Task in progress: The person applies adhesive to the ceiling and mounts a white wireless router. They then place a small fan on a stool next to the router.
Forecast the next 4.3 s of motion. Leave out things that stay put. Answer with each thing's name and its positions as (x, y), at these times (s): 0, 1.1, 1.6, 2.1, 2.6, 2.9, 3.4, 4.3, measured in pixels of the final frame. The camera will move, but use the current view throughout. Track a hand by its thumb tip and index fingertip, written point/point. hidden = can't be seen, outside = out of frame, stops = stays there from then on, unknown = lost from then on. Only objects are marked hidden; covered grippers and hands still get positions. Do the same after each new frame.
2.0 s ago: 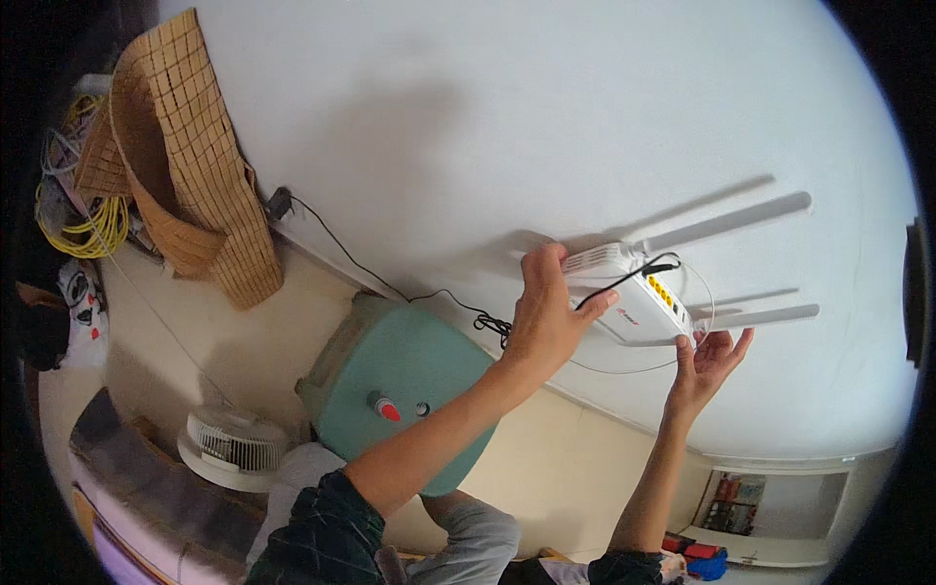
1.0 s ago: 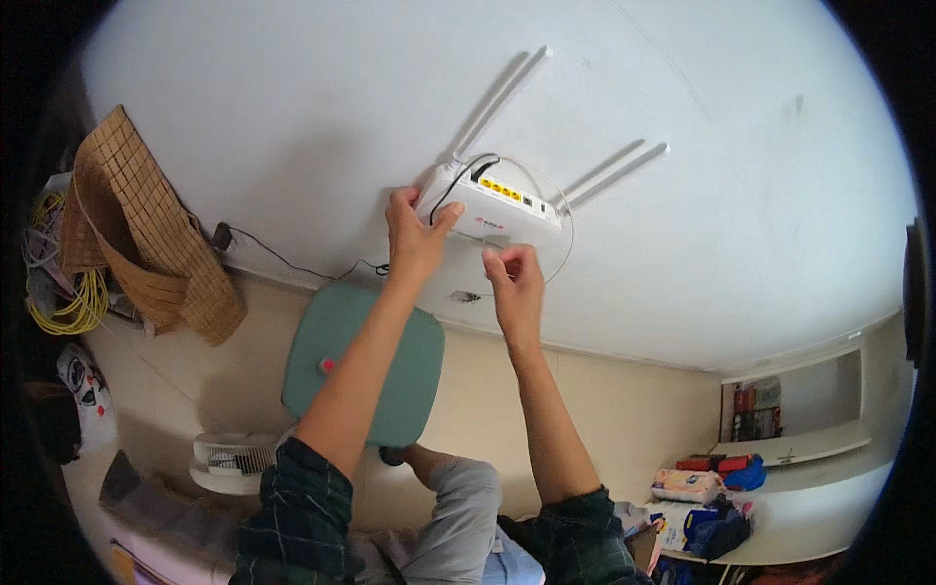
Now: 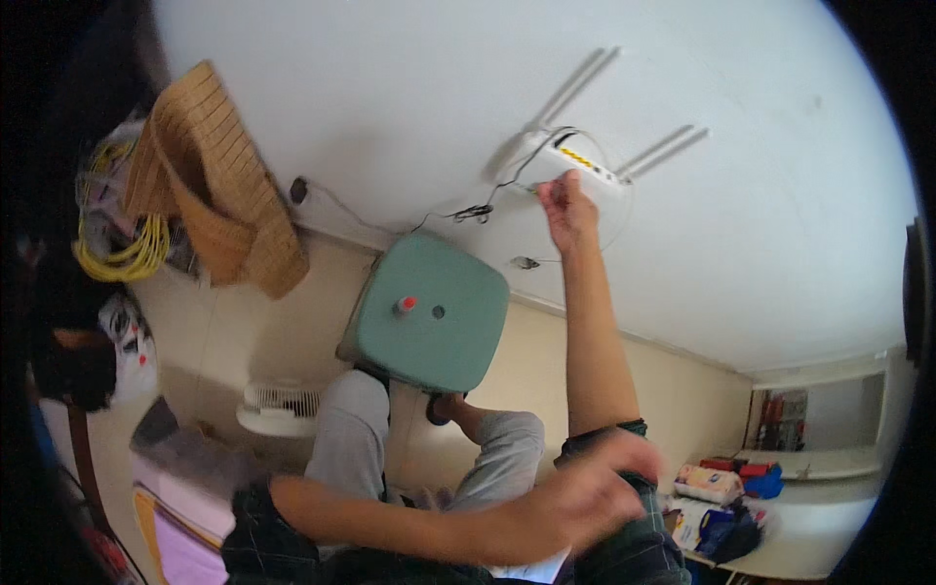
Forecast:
left hand: (634, 506)/(654, 465) (321, 375)/(316, 355) (328, 365)/(328, 352) (324, 364)/(324, 350) (329, 364)/(328, 347) stops

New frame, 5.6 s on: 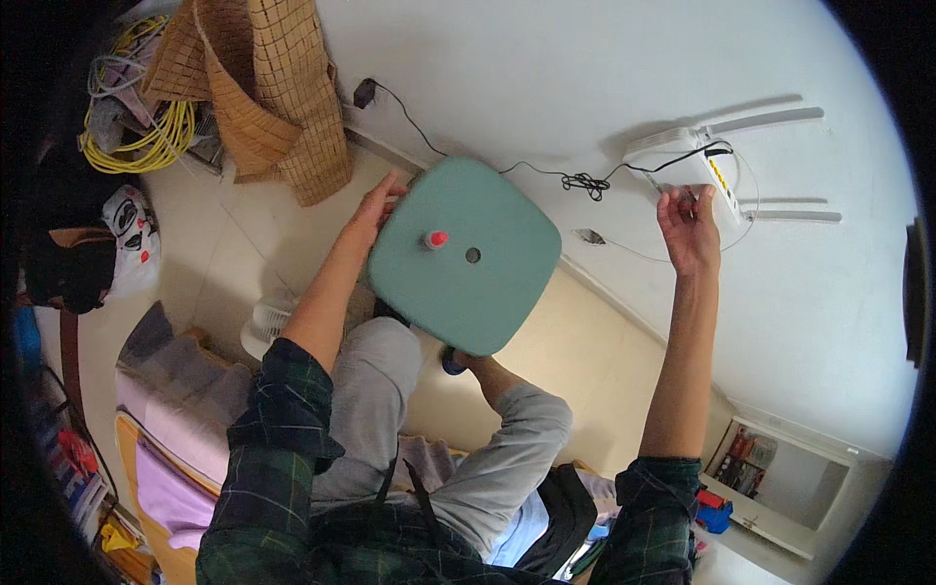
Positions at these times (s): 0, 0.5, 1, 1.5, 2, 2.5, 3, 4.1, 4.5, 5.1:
green plastic stool: (467, 254) (477, 249) (452, 217) (451, 232) (463, 287) stops
glue bottle with red cap: (434, 238) (434, 238) (434, 238) (434, 238) (526, 204) (280, 314) (287, 345) (868, 352) (862, 287) (442, 276)
small white fan: (269, 328) (269, 328) (269, 328) (269, 328) (269, 328) (269, 328) (306, 343) (559, 200) (558, 185) (478, 133)
left hand: (395, 171)/(407, 191) (408, 175)/(412, 189) (379, 142)/(384, 158) (376, 154)/(361, 155) (465, 186)/(458, 152) (273, 322)/(276, 299) (292, 355)/(284, 336) (648, 110)/(597, 79) (658, 71)/(619, 46) (415, 209)/(420, 218)
right hand: (713, 188)/(691, 188) (712, 187)/(691, 188) (711, 189)/(690, 191) (708, 185)/(690, 188) (688, 156)/(668, 163) (696, 165)/(682, 168) (701, 174)/(681, 177) (690, 163)/(668, 167) (690, 162)/(667, 165) (695, 169)/(671, 175)

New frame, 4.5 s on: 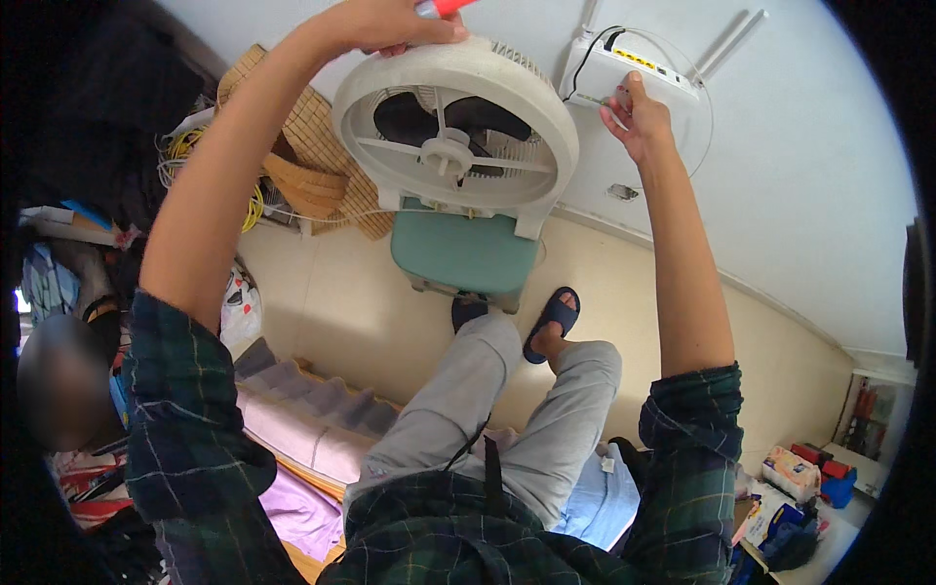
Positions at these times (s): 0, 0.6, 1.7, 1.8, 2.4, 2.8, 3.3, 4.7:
glue bottle with red cap: (437, 7) (439, 239) (436, 232) (435, 232) (370, 34) (390, 31) (419, 87) (345, 75)
small white fan: (456, 135) (468, 134) (453, 131) (445, 131) (427, 121) (422, 130) (441, 151) (475, 166)
left hand: (458, 25)/(441, 28) (438, 208)/(446, 215) (435, 202)/(439, 208) (433, 204)/(438, 209) (374, 53)/(376, 12) (367, 62)/(407, 14) (382, 130)/(421, 67) (416, 126)/(405, 121)

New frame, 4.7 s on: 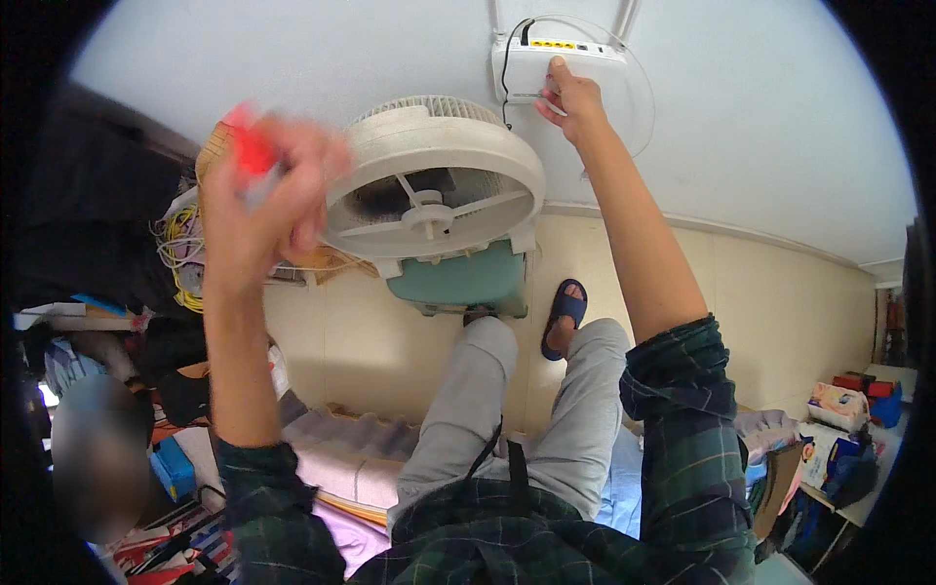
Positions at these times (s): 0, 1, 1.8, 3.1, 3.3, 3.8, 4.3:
glue bottle with red cap: (254, 158) hidden hidden (458, 383) stops
left hand: (326, 176)/(326, 172) outside outside (443, 359)/(479, 365) (445, 359)/(479, 363) (448, 356)/(483, 358) (455, 357)/(489, 355)
right hand: (552, 58)/(547, 77) (559, 57)/(554, 74) (559, 55)/(554, 74) (561, 62)/(565, 81) (567, 68)/(572, 87) (577, 70)/(576, 86) (581, 68)/(578, 85)

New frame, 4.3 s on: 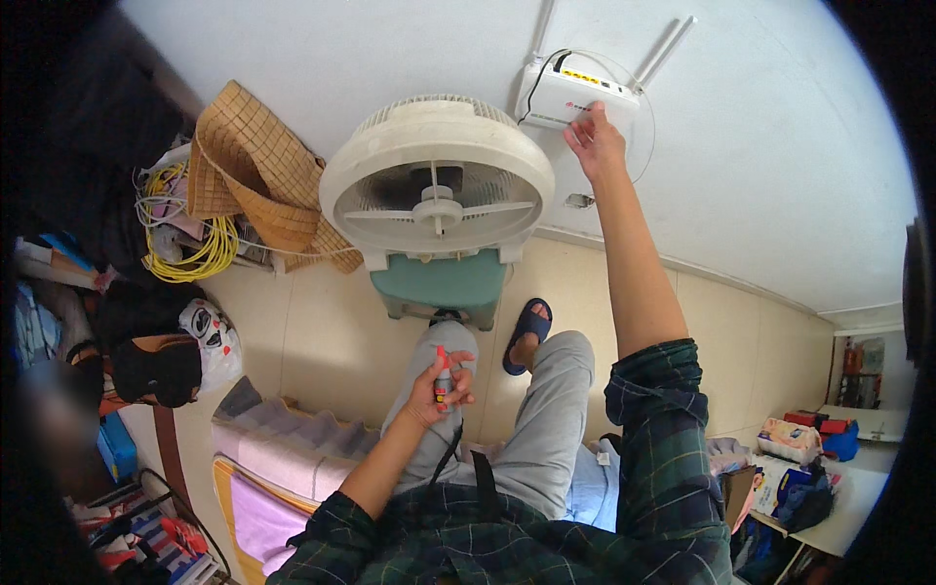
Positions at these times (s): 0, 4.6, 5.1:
glue bottle with red cap: (442, 377) (422, 395) (470, 411)
left hand: (436, 356)/(469, 358) (417, 366)/(449, 368) (462, 385)/(495, 380)

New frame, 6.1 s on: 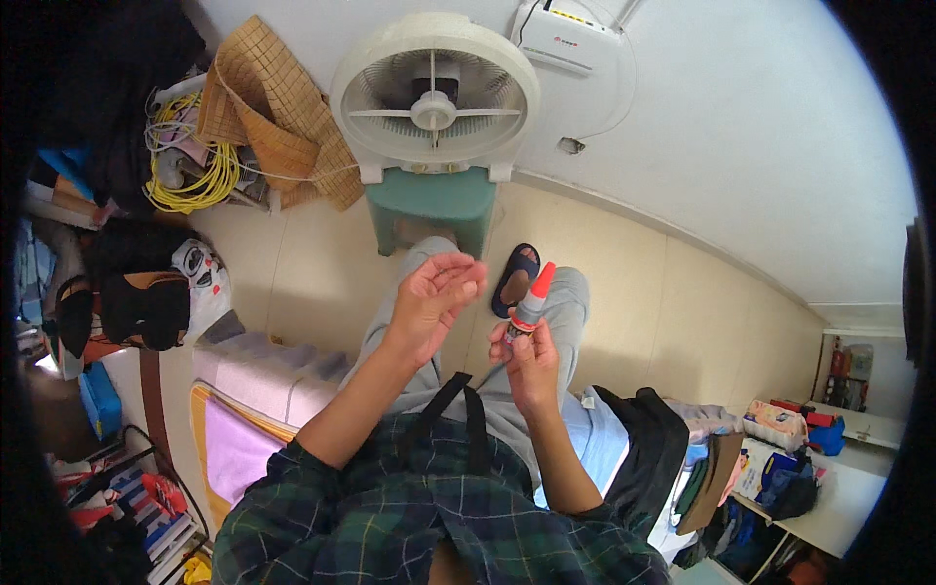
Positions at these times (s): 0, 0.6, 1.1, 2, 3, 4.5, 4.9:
glue bottle with red cap: (531, 303) (543, 316) (522, 316) (552, 315) (479, 195) (542, 377) (538, 376)
left hand: (468, 284)/(468, 261) (512, 417)/(531, 397) (630, 533)/(631, 501) (528, 375)/(534, 351) (408, 318)/(405, 310) unknown
right hand: (519, 336)/(512, 317) (529, 341)/(529, 327) (509, 345)/(509, 330) (535, 342)/(537, 328) (466, 208)/(475, 189) (516, 377)/(524, 363) (511, 376)/(520, 363)

